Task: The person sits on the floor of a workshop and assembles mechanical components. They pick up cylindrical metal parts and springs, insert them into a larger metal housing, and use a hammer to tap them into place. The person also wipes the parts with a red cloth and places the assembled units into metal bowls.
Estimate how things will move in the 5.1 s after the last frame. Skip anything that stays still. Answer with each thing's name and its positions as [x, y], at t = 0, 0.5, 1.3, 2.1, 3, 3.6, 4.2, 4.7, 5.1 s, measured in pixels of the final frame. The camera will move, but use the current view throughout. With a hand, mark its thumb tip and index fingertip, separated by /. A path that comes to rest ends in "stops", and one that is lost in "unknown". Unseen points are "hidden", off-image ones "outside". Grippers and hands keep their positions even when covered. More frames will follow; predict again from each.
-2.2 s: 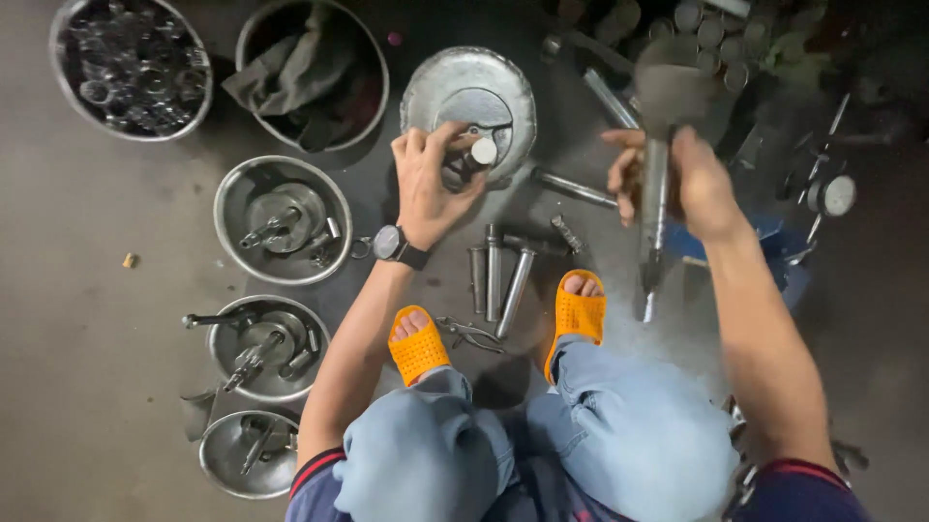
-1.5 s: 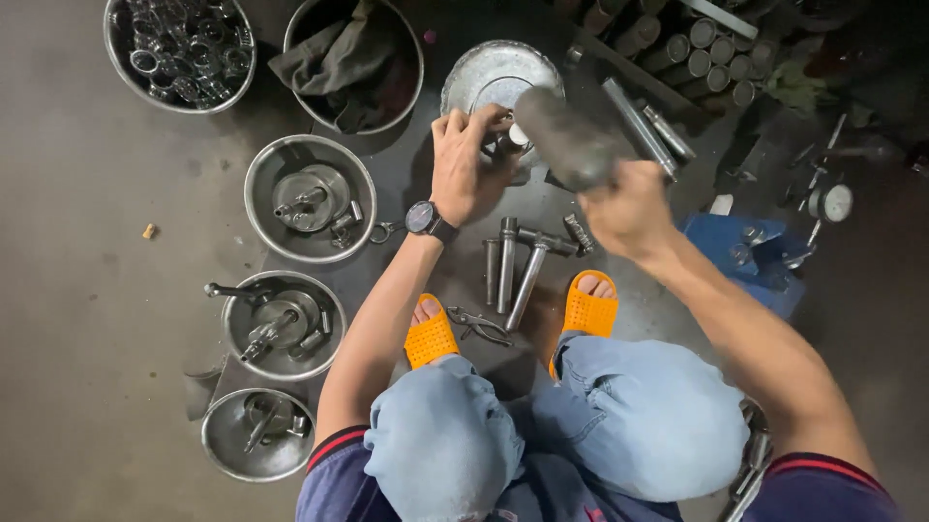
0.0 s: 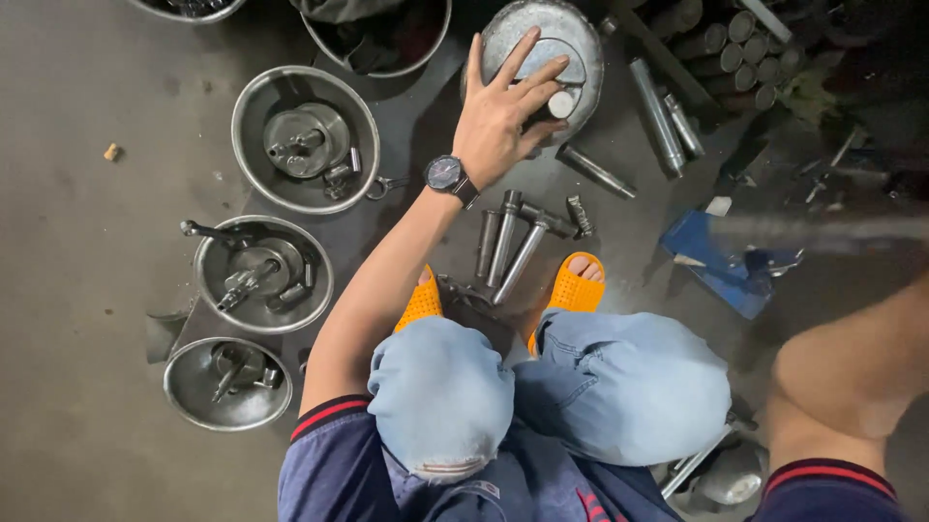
steel-handled hammer: [835, 232] [759, 187] [664, 131] [634, 168] stops
crankshaft half with crank pin: [549, 75] [549, 82] [560, 73] [560, 71] [560, 71] [560, 71] [560, 71] [556, 75] [620, 138]
red cloth: hidden hidden hidden hidden [417, 36] [679, 130] [697, 79] [569, 67] [792, 77]
grey rag: [356, 9] [356, 9] [356, 9] [356, 9] outside outside stops
left hand: [570, 121]/[557, 95] [570, 124]/[561, 92] [577, 117]/[579, 93] [478, 20]/outside outside [457, 32]/outside [468, 126]/[478, 95] [486, 151]/[495, 141] [599, 90]/[647, 81]
right hand: outside [829, 153]/[827, 166] [648, 155]/[659, 139] [660, 120]/[667, 105] [419, 30]/outside [696, 157]/[714, 174] [722, 130]/[712, 138] [569, 47]/[597, 58] [927, 80]/[928, 71]

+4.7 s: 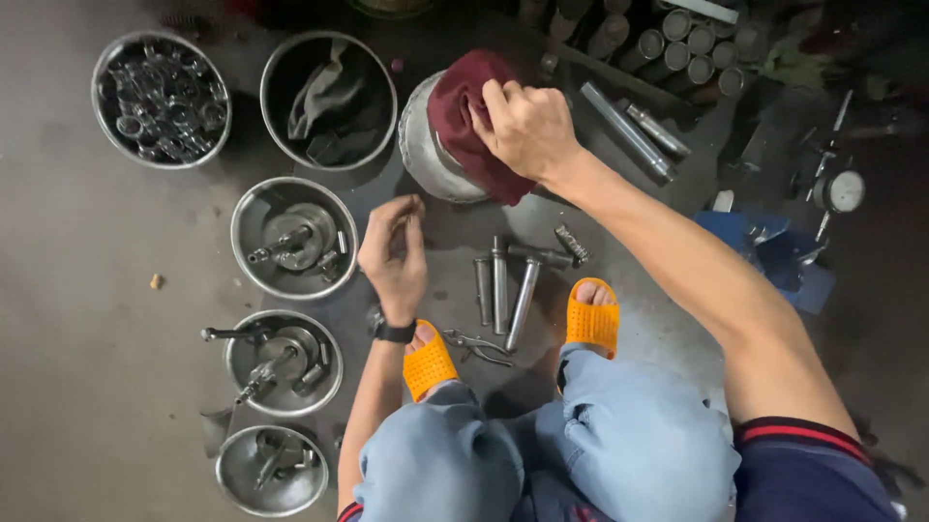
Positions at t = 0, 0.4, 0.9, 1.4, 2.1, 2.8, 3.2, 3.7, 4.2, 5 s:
crankshaft half with crank pin: [472, 128] [515, 176] [476, 172] [530, 200] [555, 180] [474, 104] [476, 137] [487, 126] stops
red cloth: [476, 119] [622, 89] [572, 151] [515, 137] [585, 206] [632, 253] [613, 251] [546, 243] [502, 276] [501, 289]
left hand: [410, 214]/[414, 204] [463, 145]/[519, 121] [484, 207]/[478, 151] [587, 257]/[529, 168] [593, 204]/[553, 151] [432, 61]/[445, 37] [469, 110]/[470, 89] [498, 163]/[490, 154] [389, 421]/[385, 417] [368, 463]/[361, 442]
right hand: [470, 103]/[499, 104] [755, 55]/[747, 48] [662, 162]/[629, 158] [550, 166]/[538, 164] [527, 175]/[515, 159] [644, 256]/[626, 236] [639, 248]/[614, 232] [606, 230]/[575, 222] [482, 246]/[482, 257] [491, 269]/[498, 276]

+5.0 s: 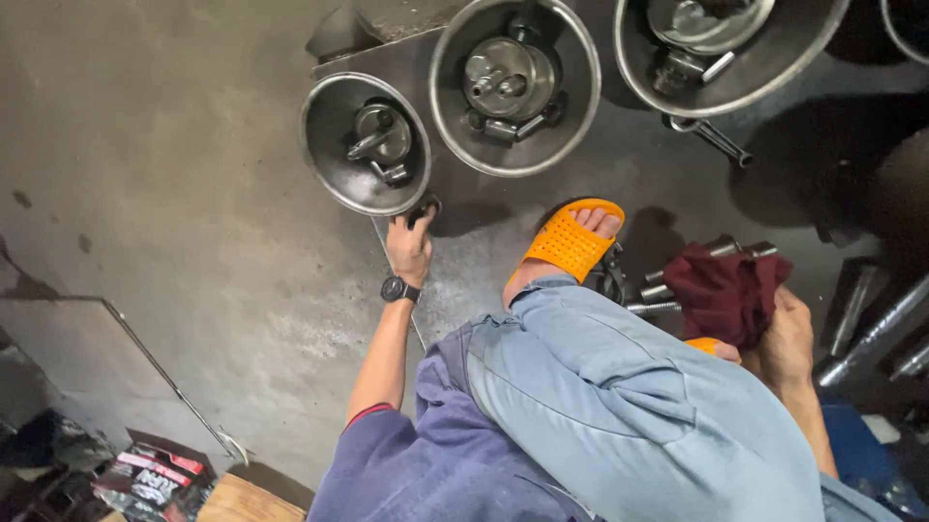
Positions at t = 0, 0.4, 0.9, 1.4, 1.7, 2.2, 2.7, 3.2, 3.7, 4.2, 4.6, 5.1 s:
red cloth: [723, 294] [754, 298] [777, 250] [794, 305] [918, 364] outside stops
dark connecting rod: [421, 212] [589, 238] [761, 309] [837, 287] outside outside outside outside outside outside outside outside
left hand: [415, 229]/[432, 210] [575, 221]/[591, 204] [750, 287]/[759, 294] [833, 266]/[829, 245] [914, 310]/[911, 285] outside outside outside outside outside outside outside
right hand: [752, 278]/[747, 290] [791, 321]/[773, 340] [809, 261]/[800, 272] [825, 322]/[853, 311] outside outside outside outside outside outside outside outside

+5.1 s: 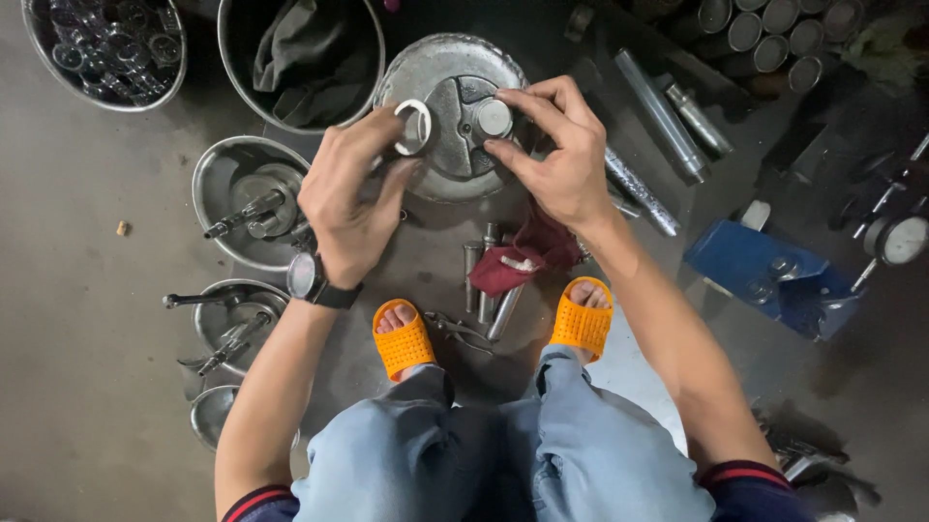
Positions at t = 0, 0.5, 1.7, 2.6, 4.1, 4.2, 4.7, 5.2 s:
red cloth: [523, 254] [511, 250] [472, 232] [488, 260] [471, 302] stops
dark connecting rod: [398, 142] [421, 300] [463, 278] [483, 292] [760, 110] [750, 106] [599, 116] [559, 132]
left hand: [417, 155]/[400, 129] [443, 300]/[438, 315] [458, 254]/[464, 290] [491, 312]/[481, 313] [399, 247]/[428, 234] [398, 241]/[422, 223] [410, 130]/[425, 106] [479, 172]/[443, 59]
right hand: [484, 139]/[500, 92] [536, 251]/[551, 243] [497, 251]/[497, 243] [513, 272]/[496, 234] [741, 158]/[839, 26] [731, 150]/[829, 23] [682, 67]/[595, 100] [543, 145]/[547, 107]

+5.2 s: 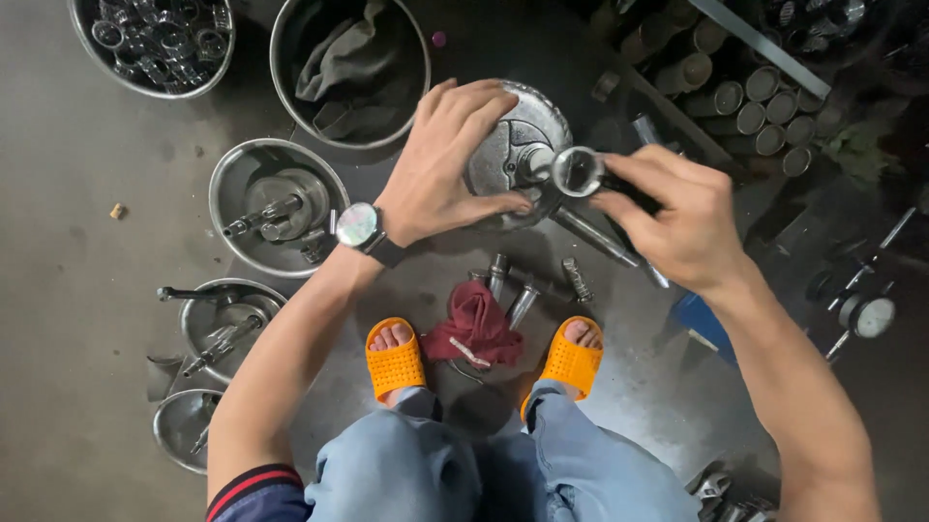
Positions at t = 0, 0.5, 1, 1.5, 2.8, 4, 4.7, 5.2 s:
crankshaft half with crank pin: [512, 162] [512, 162] [512, 162] [512, 162] outside [402, 230] [411, 281] [385, 313]
dark connecting rod: [610, 183] [572, 175] [568, 175] [566, 173] [578, 422] [351, 225] hidden hidden
left hand: [532, 208]/[514, 103] [549, 194]/[544, 134] [551, 192]/[542, 136] [553, 188]/[541, 136] outside/[557, 501] [311, 197]/[352, 199] [358, 244]/[394, 218] [329, 259]/[378, 272]
right hand: [591, 192]/[602, 160] [561, 177]/[560, 150] stops

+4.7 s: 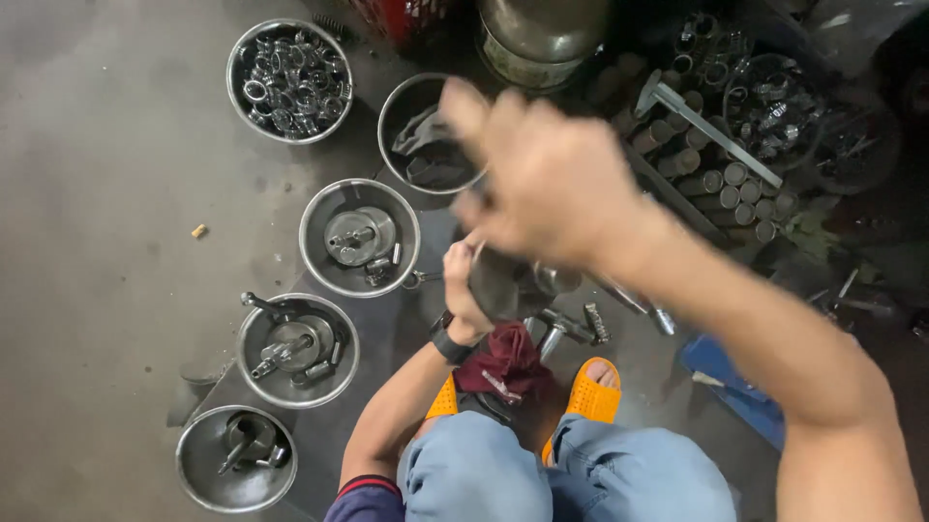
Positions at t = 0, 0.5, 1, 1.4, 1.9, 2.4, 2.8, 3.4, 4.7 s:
crankshaft half with crank pin: [496, 283] [496, 290] outside hidden hidden [406, 281] [314, 361] [206, 438] [213, 440]
dark connecting rod: hidden hidden [30, 174] hidden hidden [384, 228] [308, 360] hidden hidden
left hand: [460, 250]/[488, 233] [458, 247]/[493, 259] outside unknown
right hand: [466, 198]/[454, 94] [432, 239]/[381, 154] [527, 213]/[502, 61] [463, 264]/[425, 224] [526, 229]/[506, 170] [392, 281]/[412, 287] [288, 387]/[276, 371] [371, 334]/[350, 319] [444, 372]/[441, 363]

